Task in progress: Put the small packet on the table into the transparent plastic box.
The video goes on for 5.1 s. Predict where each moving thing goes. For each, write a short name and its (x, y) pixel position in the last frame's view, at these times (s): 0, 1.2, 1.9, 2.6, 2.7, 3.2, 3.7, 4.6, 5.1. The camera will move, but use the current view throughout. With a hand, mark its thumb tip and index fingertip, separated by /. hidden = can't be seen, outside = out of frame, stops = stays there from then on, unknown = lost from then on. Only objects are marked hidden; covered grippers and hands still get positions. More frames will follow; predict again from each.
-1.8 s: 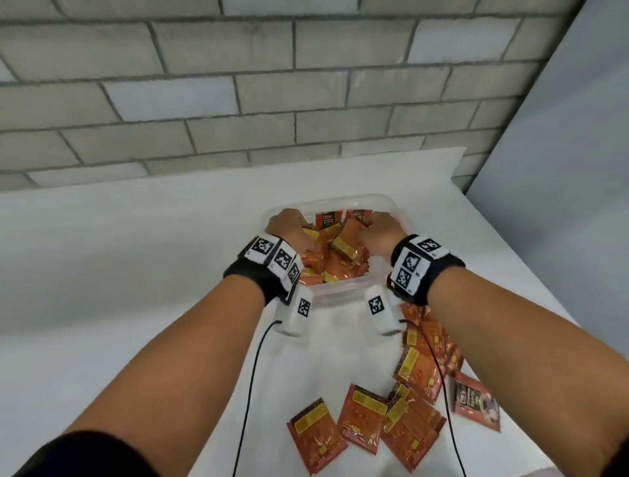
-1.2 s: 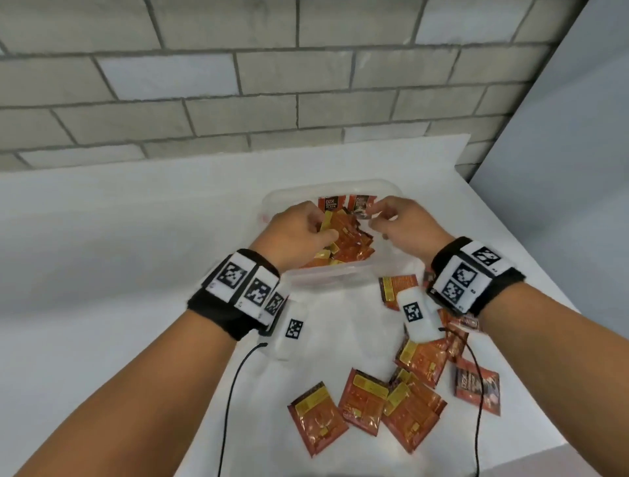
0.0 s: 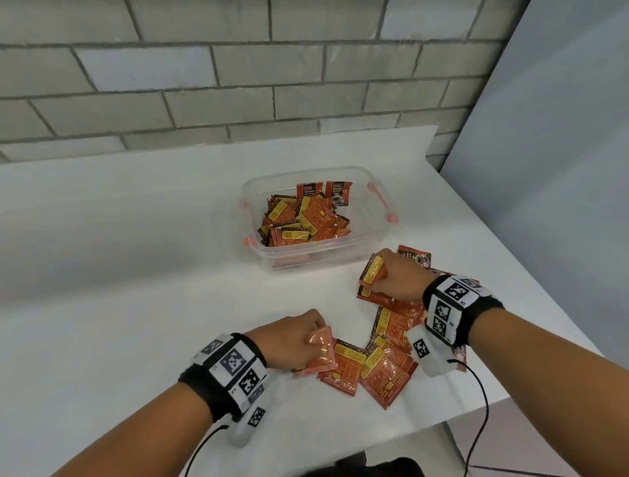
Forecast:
orange coffee packet: (319, 352) (376, 360) (376, 346) (276, 185) (281, 197) (286, 199) hidden hidden hidden
orange coffee packet: (345, 367) (385, 367) (384, 355) (282, 203) (284, 212) hidden hidden hidden hidden
small bunch of orange packets: (374, 271) (399, 319) (389, 314) (329, 173) (321, 184) (314, 186) hidden hidden hidden
orange coffee packet: hidden hidden hidden (358, 338) (358, 338) (358, 338) (358, 338) (370, 332) (384, 347)
orange coffee packet: (389, 377) (389, 377) (389, 377) (389, 377) (389, 377) (389, 377) (389, 377) (389, 377) (395, 355)
left hand: (322, 349)/(327, 331) (375, 381)/(388, 345) (377, 364)/(369, 326) (283, 198)/(277, 191) (282, 208)/(274, 200) (298, 209)/(271, 189) (372, 311)/(368, 295) (370, 334)/(371, 315) (382, 365)/(382, 326)
right hand: (364, 284)/(375, 260) (392, 335)/(390, 302) (387, 331)/(389, 312) (334, 192)/(332, 180) (324, 198)/(326, 185) (321, 200)/(325, 184) (403, 262)/(396, 253) (393, 287)/(396, 273) (402, 306)/(405, 278)

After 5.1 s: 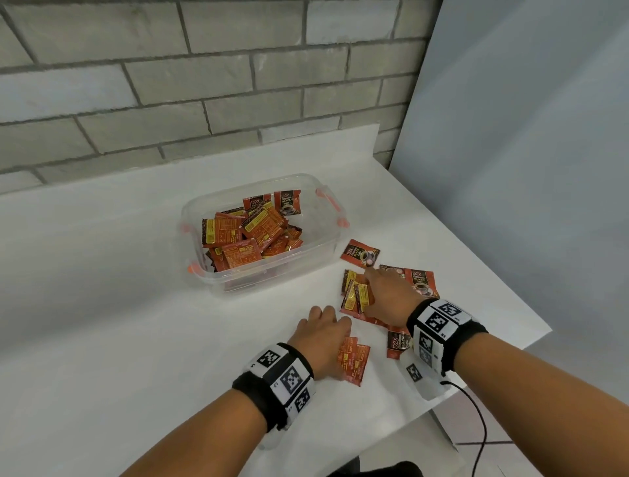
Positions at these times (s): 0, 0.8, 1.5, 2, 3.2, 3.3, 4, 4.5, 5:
orange coffee packet: (348, 356) (367, 296) (366, 290) (269, 223) hidden hidden hidden hidden hidden
orange coffee packet: (358, 363) (382, 305) (375, 298) (279, 224) hidden hidden hidden hidden hidden
bunch of orange and yellow packets: (358, 296) (412, 330) (412, 314) (350, 225) hidden hidden hidden hidden hidden
red and black coffee packet: (398, 343) (398, 343) (403, 333) (337, 234) hidden hidden hidden hidden hidden
orange coffee packet: hidden hidden hidden (373, 304) (373, 304) (373, 304) (369, 287) (376, 263) (384, 291)
red and black coffee packet: (360, 254) (360, 254) (360, 254) (360, 254) (360, 254) (360, 254) (360, 254) (375, 252) (383, 278)
red and black coffee packet: (392, 272) (392, 272) (392, 272) (392, 272) (392, 272) (392, 272) (392, 272) (393, 281) (418, 270)
red and black coffee packet: (422, 283) (422, 283) (422, 283) (422, 283) (422, 283) (422, 283) (428, 291) (406, 295) (423, 281)
left hand: (347, 375)/(345, 333) (373, 317)/(364, 283) (362, 299)/(354, 277) (264, 224)/(270, 223) (294, 228)/(291, 217) (344, 261)/(342, 250) (362, 292)/(360, 268) (368, 275)/(365, 239) (370, 290)/(363, 267)
right hand: (362, 309)/(363, 281) (410, 347)/(409, 328) (408, 329)/(403, 307) (362, 239)/(351, 230) (375, 226)/(376, 213) (402, 249)/(399, 236) (414, 295)/(418, 263) (391, 297)/(403, 273) (416, 275)/(422, 278)

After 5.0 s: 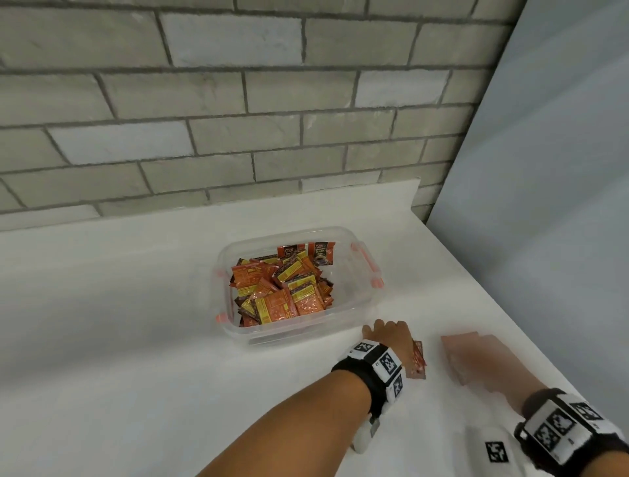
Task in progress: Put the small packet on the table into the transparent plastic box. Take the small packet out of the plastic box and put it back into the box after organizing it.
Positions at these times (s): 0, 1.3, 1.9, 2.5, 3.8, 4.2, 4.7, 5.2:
transparent plastic box: (297, 284) (297, 284) (285, 311) (303, 366) (315, 414) stops
orange coffee packet: (417, 366) (262, 304) hidden hidden hidden hidden hidden hidden
red and black coffee packet: (418, 354) (264, 294) hidden hidden hidden hidden hidden hidden
red and black coffee packet: (459, 350) (292, 297) hidden hidden hidden hidden hidden hidden
red and black coffee packet: (464, 364) (303, 297) hidden hidden hidden hidden hidden hidden
left hand: (401, 362)/(395, 333) (259, 296)/(242, 284) (224, 323)/(192, 287) (205, 366)/(199, 333) (204, 404)/(201, 358) stops
right hand: (455, 352)/(461, 358) (299, 295)/(310, 273) (328, 302)/(342, 329) (382, 339)/(382, 312) (278, 382)/(300, 373) (342, 338)/(353, 343) (302, 340)/(300, 363) (300, 331)/(319, 350)

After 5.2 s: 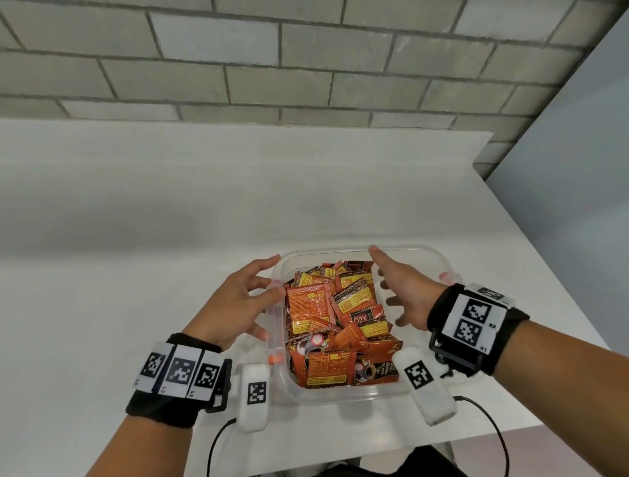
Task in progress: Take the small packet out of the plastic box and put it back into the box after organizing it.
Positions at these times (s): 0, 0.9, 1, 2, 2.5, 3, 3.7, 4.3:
stack of orange coffee packets: hidden hidden hidden (356, 315) (359, 323) (371, 320) (372, 267) (355, 253)
left hand: (284, 287)/(281, 255) (285, 288)/(281, 257) (285, 287)/(281, 257) (283, 287)/(280, 258) (283, 287)/(280, 258) (284, 287)/(279, 258) (387, 270)/(395, 251) (368, 252)/(378, 245)
right hand: (371, 246)/(377, 271) (351, 267)/(348, 302) (360, 270)/(355, 303) (353, 321)/(356, 306) (360, 345)/(352, 312) (366, 319)/(365, 313) (369, 259)/(363, 240) (395, 256)/(392, 234)

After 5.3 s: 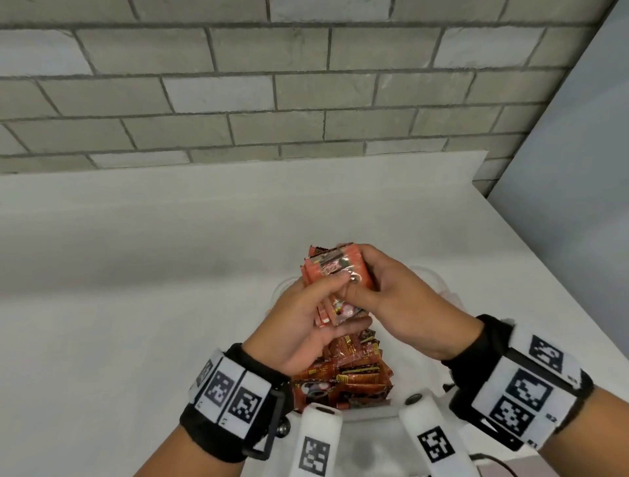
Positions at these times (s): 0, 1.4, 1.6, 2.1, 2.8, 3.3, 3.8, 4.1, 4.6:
stack of orange coffee packets: (336, 282) (291, 294) (330, 307) (329, 298) (324, 295) (313, 290) (324, 302) (321, 296) (342, 294)
red and black coffee packet: hidden (383, 334) (378, 307) (342, 300) (377, 288) (386, 284) (388, 295) (390, 276) (344, 304)
left hand: (354, 275)/(368, 267) (302, 266)/(322, 262) (350, 272)/(370, 278) (343, 298)/(357, 282) (357, 293)/(358, 275) (344, 308)/(341, 260) (349, 292)/(361, 288) (331, 279)/(344, 264) (359, 302)/(365, 282)
right hand: (333, 285)/(325, 255) (384, 316)/(386, 317) (371, 283)/(365, 284) (346, 305)/(332, 259) (373, 284)/(366, 269) (380, 280)/(380, 273) (376, 294)/(369, 282) (383, 275)/(371, 256) (340, 308)/(359, 217)

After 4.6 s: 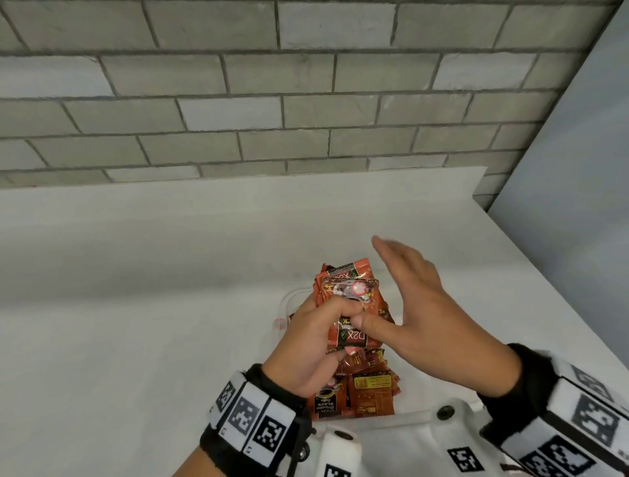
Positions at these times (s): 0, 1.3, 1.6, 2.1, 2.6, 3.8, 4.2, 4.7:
stack of orange coffee packets: (349, 303) (360, 295) (363, 300) (371, 304) (370, 311) (344, 294) (356, 301) (330, 290)
red and black coffee packet: (351, 313) hidden hidden hidden hidden (397, 286) (382, 294) (398, 263)
left hand: (365, 311)/(371, 293) (369, 274)/(388, 276) (353, 262)/(390, 276) (349, 262)/(379, 268) (387, 282)/(392, 278) (353, 302)/(363, 268) (379, 300)/(385, 281) (343, 270)/(348, 261)
right hand: (347, 317)/(364, 231) (344, 340)/(347, 251) (344, 348)/(350, 248) (352, 346)/(356, 251) (353, 341)/(353, 254) (401, 272)/(378, 263) (381, 286)/(363, 253) (412, 262)/(412, 259)

